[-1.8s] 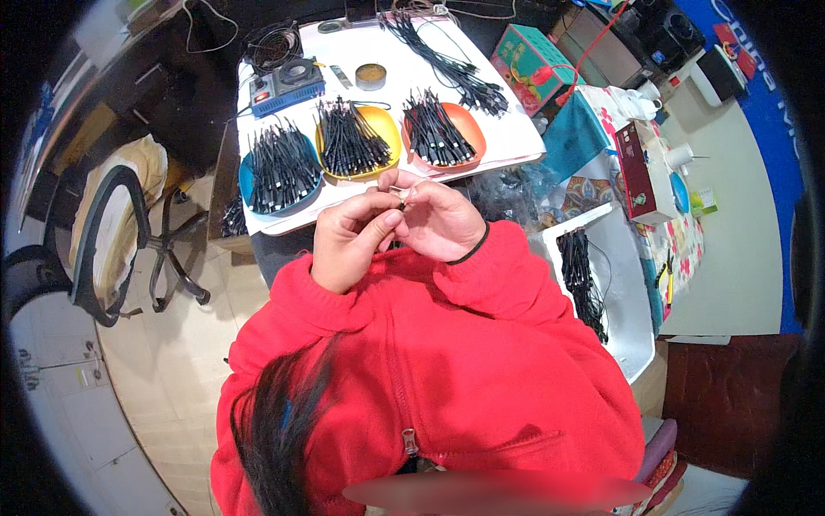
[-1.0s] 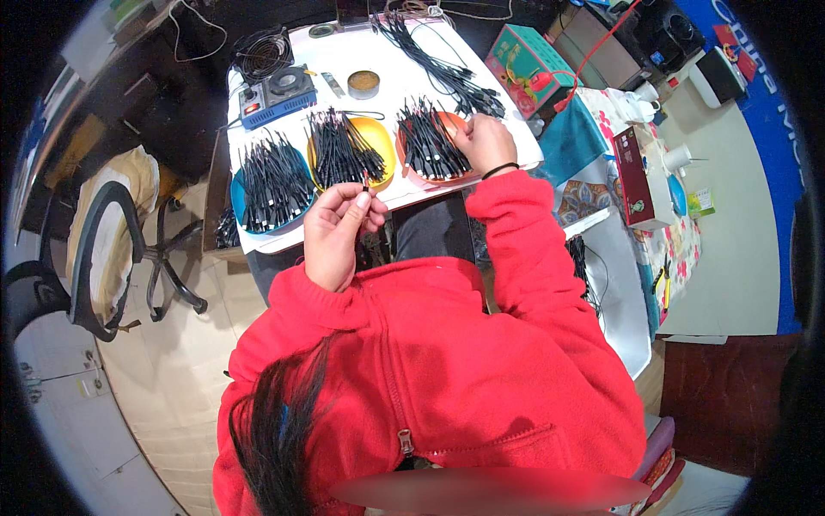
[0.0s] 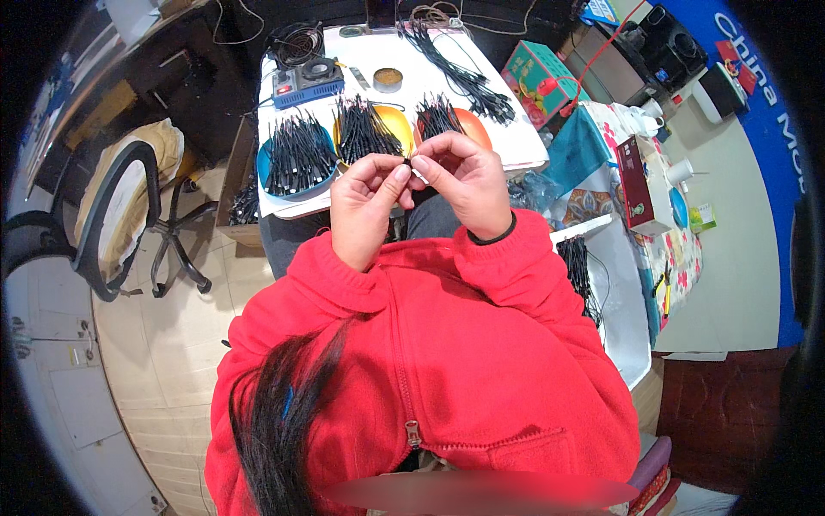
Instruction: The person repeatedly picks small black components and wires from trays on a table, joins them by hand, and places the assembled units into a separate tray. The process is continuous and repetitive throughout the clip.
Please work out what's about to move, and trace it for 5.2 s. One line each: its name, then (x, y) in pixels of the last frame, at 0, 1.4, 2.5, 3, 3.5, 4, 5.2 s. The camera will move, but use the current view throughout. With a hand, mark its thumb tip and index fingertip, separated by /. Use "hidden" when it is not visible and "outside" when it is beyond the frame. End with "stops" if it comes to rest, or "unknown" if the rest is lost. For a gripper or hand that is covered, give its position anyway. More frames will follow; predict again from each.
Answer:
black cable bundle: (401, 193) (395, 186) (367, 197) (363, 178) (393, 174) (399, 178) (403, 203)
left hand: (404, 169)/(409, 164) (390, 175)/(399, 178) (371, 166)/(388, 170) (371, 134)/(386, 127) (393, 163)/(407, 157) (396, 167)/(409, 162) (403, 191)/(416, 190)
right hand: (418, 161)/(415, 152) (477, 73)/(475, 74) (432, 150)/(420, 140) (421, 135)/(421, 129) (424, 153)/(423, 140) (415, 159)/(422, 156) (422, 170)/(408, 164)

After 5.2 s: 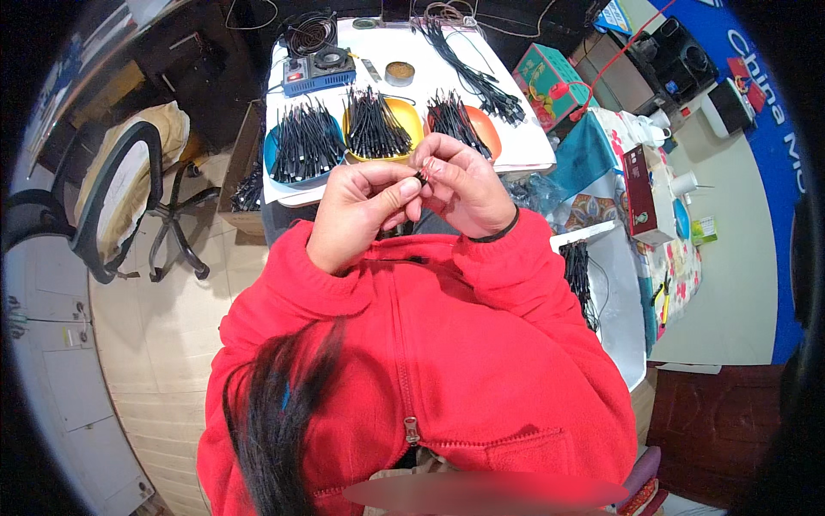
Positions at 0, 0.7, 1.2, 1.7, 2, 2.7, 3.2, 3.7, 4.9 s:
black cable bundle: (412, 196) (411, 203) (414, 206) (418, 210) (421, 214) (425, 202) (428, 209) (422, 210) (405, 238)
left hand: (414, 184)/(426, 184) (414, 191)/(422, 197) (410, 209)/(417, 217) (413, 215)/(420, 222) (419, 218)/(425, 226) (419, 215)/(422, 201) (411, 230)/(425, 210) (417, 219)/(420, 210) (405, 223)/(415, 216)
right hand: (434, 164)/(420, 157) (431, 163)/(431, 179) (455, 196)/(452, 164) (460, 197)/(468, 186) (449, 221)/(445, 199) (448, 205)/(444, 197) (440, 215)/(443, 209) (441, 211)/(449, 198) (441, 223)/(440, 208)

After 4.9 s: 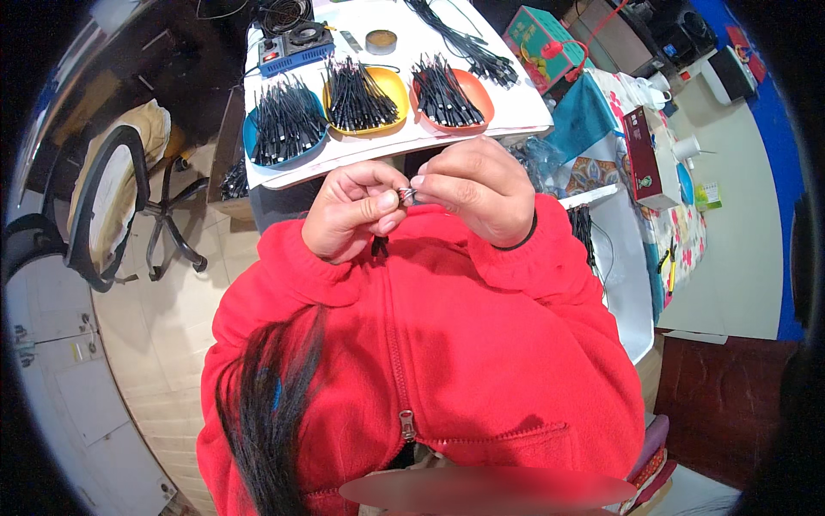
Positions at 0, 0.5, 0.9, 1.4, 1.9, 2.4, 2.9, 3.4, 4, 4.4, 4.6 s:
black cable bundle: (392, 213) (408, 201) (414, 201) (390, 254) (409, 192) (396, 140) (354, 41) (353, 50) (322, 39) (277, 45) (278, 47)
left hand: (391, 197)/(402, 188) (401, 203)/(410, 196) (408, 203)/(418, 195) (398, 207)/(414, 211) (403, 197)/(415, 187) (394, 126)/(402, 122) (365, 37)/(365, 37) (358, 45)/(357, 45) (326, 36)/(329, 32) (282, 42)/(282, 39) (283, 44)/(286, 38)
right hand: (430, 194)/(428, 178) (431, 202)/(429, 196) (432, 200)/(435, 193) (428, 208)/(432, 192) (421, 192)/(426, 178) (417, 137)/(411, 123) (391, 169)/(388, 175) (394, 174)/(390, 180) (392, 175)/(389, 180) stops

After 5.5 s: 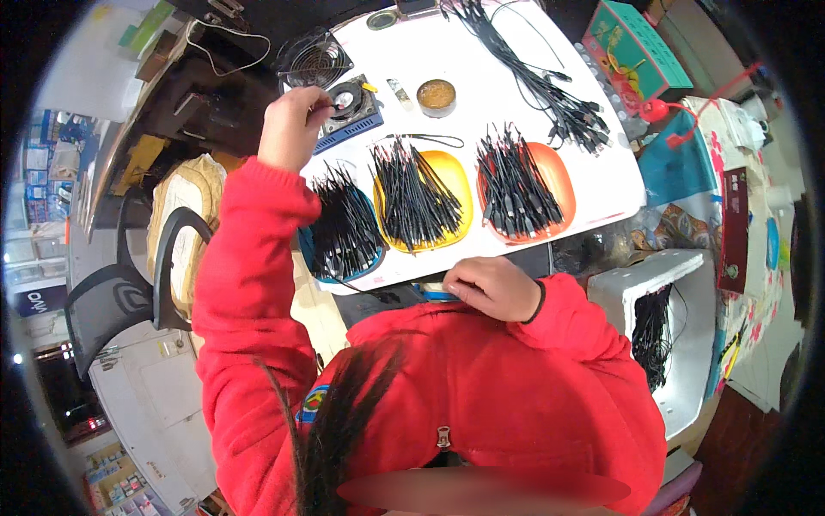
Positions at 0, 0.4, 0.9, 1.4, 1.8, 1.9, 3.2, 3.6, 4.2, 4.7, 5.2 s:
black cable bundle: (325, 114) (495, 301) (732, 330) (656, 296) (657, 305) hidden hidden hidden hidden hidden hidden
black cable bundle: hidden hidden hidden hidden hidden hidden (338, 164) (314, 237) (408, 325) (420, 330) (426, 355)
left hand: (330, 110)/(328, 105) (527, 342)/(532, 308) outside outside (246, 499)/(195, 492) (177, 380)/(160, 360) (337, 164)/(343, 160) (299, 218)/(306, 204) (388, 312)/(411, 302) (414, 317)/(432, 306) (415, 329)/(432, 331)
right hand: (452, 288)/(452, 284) (463, 345)/(456, 325) (715, 341)/(708, 346) (640, 308)/(662, 291) (654, 306)/(679, 292) (660, 281)/(674, 268) (435, 167)/(444, 163) (407, 237)/(408, 227) (417, 327)/(415, 320) (433, 321)/(432, 307) (440, 332)/(436, 321)

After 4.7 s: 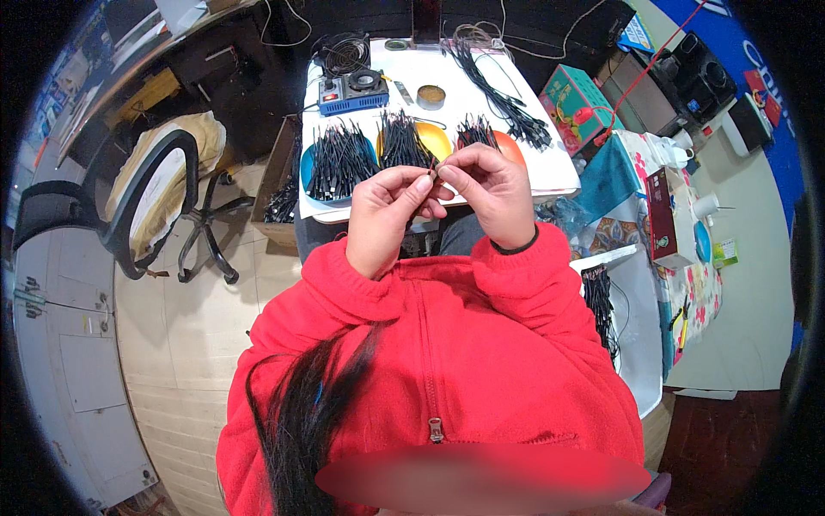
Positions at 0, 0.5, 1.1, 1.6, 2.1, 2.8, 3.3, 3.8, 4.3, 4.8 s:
black cable bundle: (427, 193) (430, 218) (423, 221) (424, 222) (422, 214) (424, 212) (425, 209) (431, 205) (429, 218) (430, 213)
left hand: (425, 177)/(438, 176) (425, 188)/(437, 193) (421, 193)/(430, 206) (421, 198)/(433, 199) (415, 195)/(423, 191) (417, 190)/(423, 189) (424, 169)/(432, 164) (431, 187)/(439, 179) (432, 189)/(443, 185) (433, 202)/(443, 202)
right hand: (444, 173)/(443, 166) (449, 183)/(445, 176) (441, 188)/(436, 183) (443, 185)/(434, 183) (471, 155)/(468, 154) (509, 151)/(514, 154) (439, 207)/(441, 206) (450, 178)/(450, 172) (456, 179)/(447, 183) (446, 182)/(438, 187)

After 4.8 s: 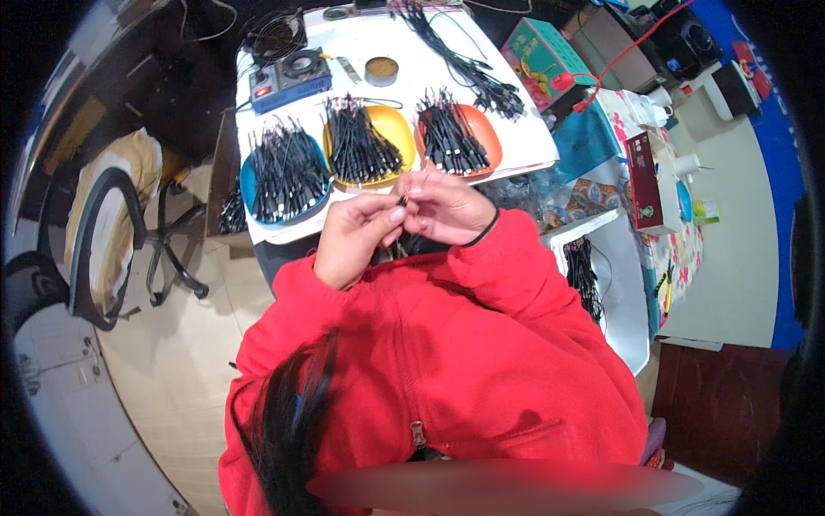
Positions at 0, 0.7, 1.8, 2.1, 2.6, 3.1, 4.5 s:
black cable bundle: (397, 226) (377, 214) (366, 250) (352, 249) (378, 219) (394, 246) (402, 255)
left hand: (398, 211)/(410, 208) (377, 192)/(387, 194) (367, 215)/(388, 209) (355, 190)/(378, 186) (370, 204)/(382, 193) (388, 220)/(405, 216) (397, 239)/(414, 234)
right hand: (411, 187)/(403, 194) (458, 55)/(460, 54) (449, 137)/(432, 120) (449, 124)/(446, 107) (394, 201)/(399, 191) (427, 208)/(410, 206) (405, 222)/(390, 196)

